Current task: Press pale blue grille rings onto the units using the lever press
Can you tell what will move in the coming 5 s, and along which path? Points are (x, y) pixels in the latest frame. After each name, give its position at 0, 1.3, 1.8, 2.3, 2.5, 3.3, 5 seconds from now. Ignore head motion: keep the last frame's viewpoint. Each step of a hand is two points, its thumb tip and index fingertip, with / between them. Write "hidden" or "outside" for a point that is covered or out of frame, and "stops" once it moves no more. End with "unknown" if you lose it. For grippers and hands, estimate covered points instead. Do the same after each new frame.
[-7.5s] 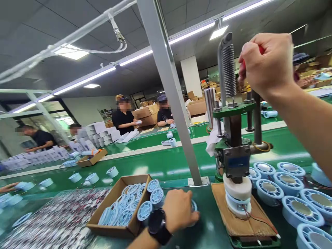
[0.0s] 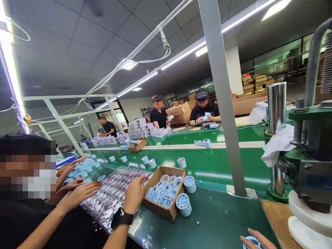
pale blue round unit: hidden (253, 241) (251, 238) (253, 248) outside outside outside
round metal disc with wires: (144, 179) hidden (255, 238) (260, 246) (262, 248) outside hidden

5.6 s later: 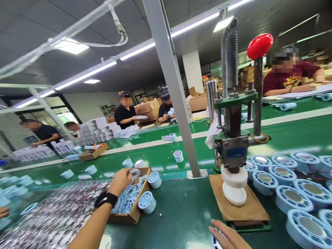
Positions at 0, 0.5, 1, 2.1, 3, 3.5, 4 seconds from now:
press lever with red knob: (260, 46) (260, 46) (260, 46) (260, 46) (268, 37) (274, 29) (263, 32)
pale blue round unit: (218, 240) (225, 243) (220, 235) hidden (232, 186) stops
round metal disc with wires: hidden (224, 240) (217, 234) hidden hidden hidden hidden
pale blue grille ring: (134, 174) (189, 218) (205, 224) hidden hidden hidden hidden
left hand: (133, 169)/(131, 170) (188, 224)/(184, 213) (205, 234)/(190, 195) unknown

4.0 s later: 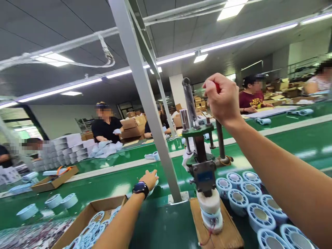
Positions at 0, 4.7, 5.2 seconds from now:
pale blue round unit: hidden outside (215, 220)
right hand: (208, 85)/(202, 93) outside/(201, 248) (209, 89)/(202, 96)

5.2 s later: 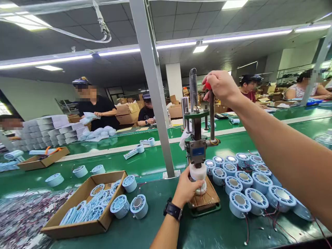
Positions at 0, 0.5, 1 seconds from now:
left hand: (203, 183)/(200, 168) (203, 188)/(193, 165) (188, 193)/(178, 172)

